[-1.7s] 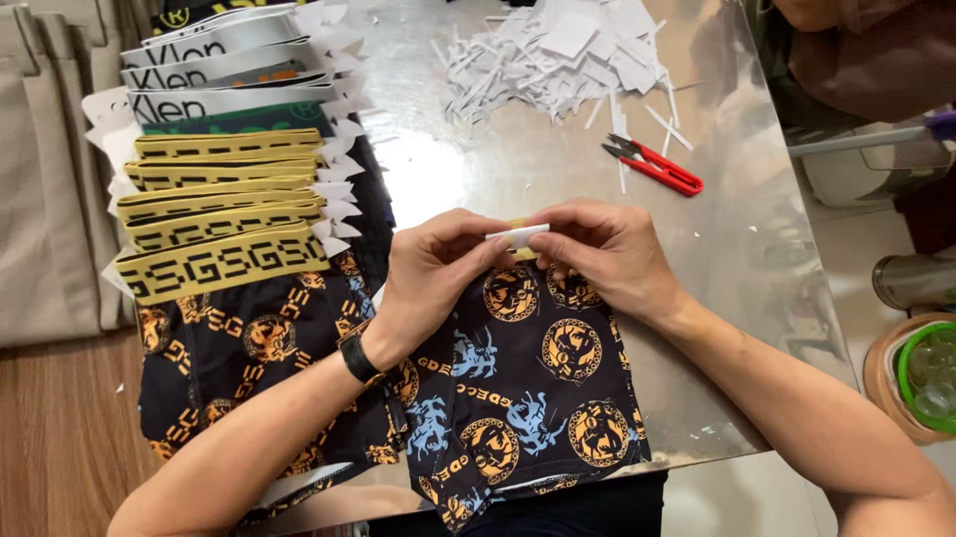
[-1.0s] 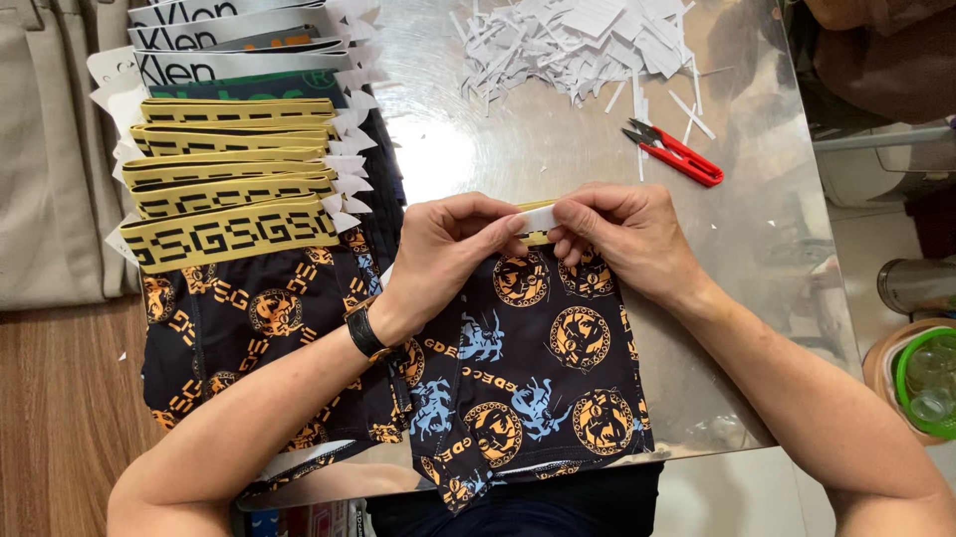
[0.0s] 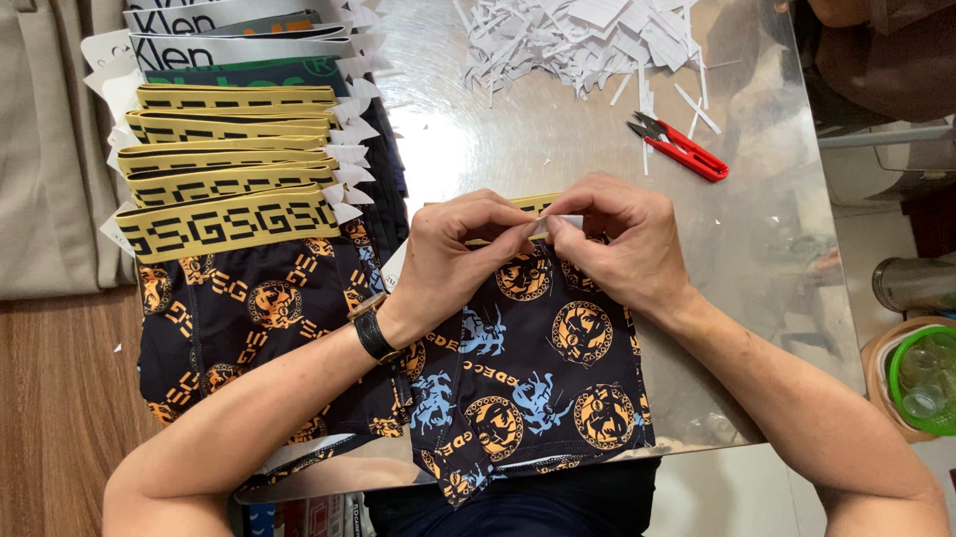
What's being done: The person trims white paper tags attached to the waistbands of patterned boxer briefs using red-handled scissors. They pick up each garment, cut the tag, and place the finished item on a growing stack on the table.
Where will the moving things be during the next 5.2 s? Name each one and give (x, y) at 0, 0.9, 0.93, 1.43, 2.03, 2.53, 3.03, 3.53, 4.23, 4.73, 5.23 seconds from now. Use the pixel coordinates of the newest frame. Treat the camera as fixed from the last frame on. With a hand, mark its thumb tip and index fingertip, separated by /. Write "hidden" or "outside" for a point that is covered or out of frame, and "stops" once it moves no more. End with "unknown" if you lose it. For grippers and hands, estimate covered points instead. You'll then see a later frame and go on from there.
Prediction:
red-handled thread snips: (681, 148) (681, 148) (681, 148) (681, 148) (681, 148) (686, 116) (686, 111) (710, 59) (589, 171) (547, 207) (536, 211)
folded white paper tag: (556, 224) (520, 204) (521, 204) (526, 200) (529, 183) (537, 181) (532, 183) (529, 197) (515, 180) (505, 156) (504, 145)
left hand: (522, 230)/(534, 218) (517, 211)/(528, 200) (519, 212)/(531, 203) (518, 199)/(530, 202) (527, 194)/(537, 188) (531, 194)/(540, 177) (522, 195)/(534, 174) (513, 196)/(533, 175) (501, 185)/(507, 170) (492, 177)/(498, 160) (498, 177)/(494, 143)
right hand: (557, 222)/(550, 218) (592, 181)/(589, 172) (595, 177)/(594, 166) (523, 295)/(516, 243) (692, 466)/(670, 417) (678, 127)/(700, 99) (710, 102)/(719, 72) (721, 39)/(671, 94) (597, 164)/(578, 182) (547, 217)/(519, 204) (531, 223)/(511, 212)

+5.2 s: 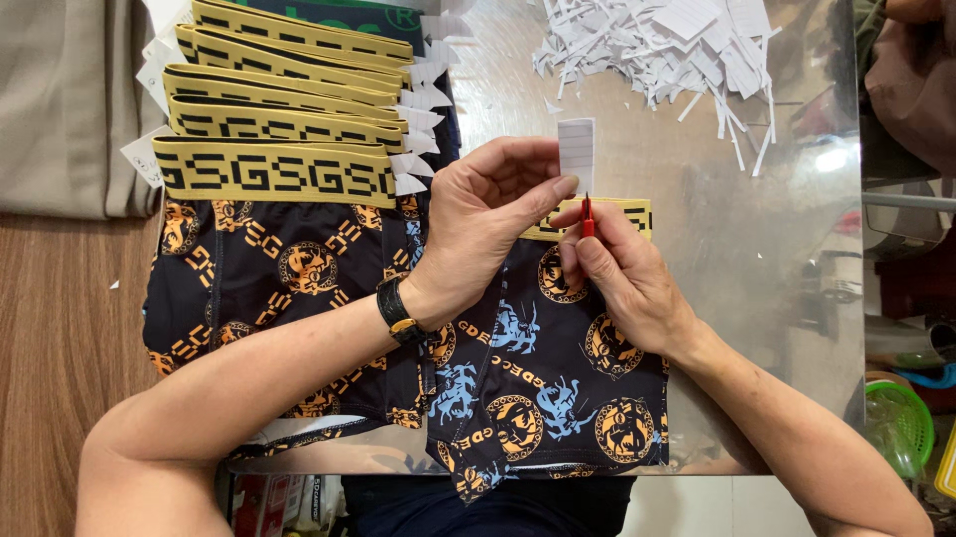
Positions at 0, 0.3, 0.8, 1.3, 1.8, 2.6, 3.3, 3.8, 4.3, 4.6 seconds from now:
folded white paper tag: (575, 155) (581, 164) (581, 165) (580, 166) (581, 171) (583, 177) (586, 186) (580, 192) stops
left hand: (562, 186)/(563, 150) (564, 195)/(569, 159) (566, 194)/(569, 160) (566, 196)/(569, 162) (566, 199)/(570, 167) (568, 205)/(572, 175) (570, 212)/(580, 184) (559, 193)/(571, 184) (559, 194)/(572, 186) (562, 200)/(575, 192)

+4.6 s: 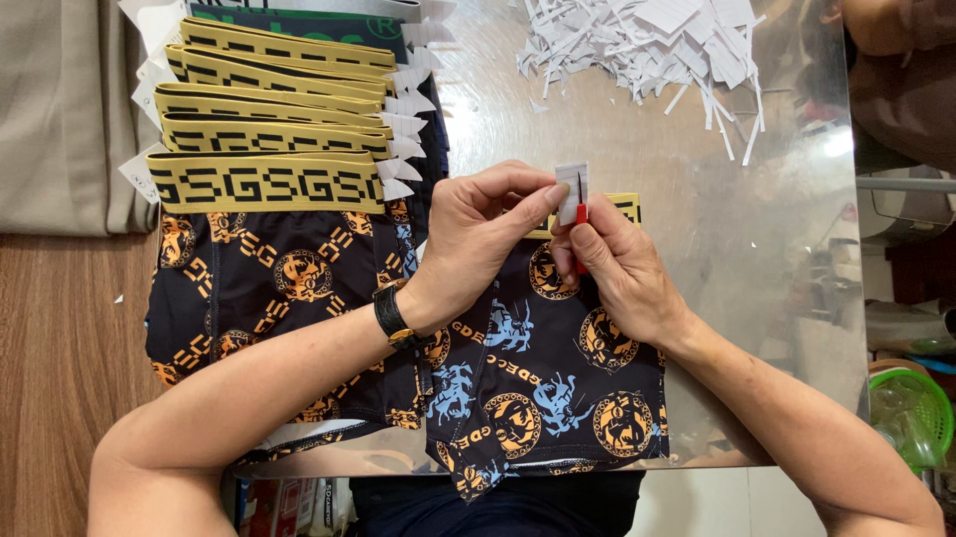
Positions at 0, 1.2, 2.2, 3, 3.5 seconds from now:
red-handled thread snips: (581, 216) (692, 153) (599, 205) (580, 213) (582, 214)
right hand: (584, 229)/(553, 234) (688, 163)/(698, 126) (609, 208)/(576, 217) (587, 221)/(554, 229) (588, 220)/(552, 228)

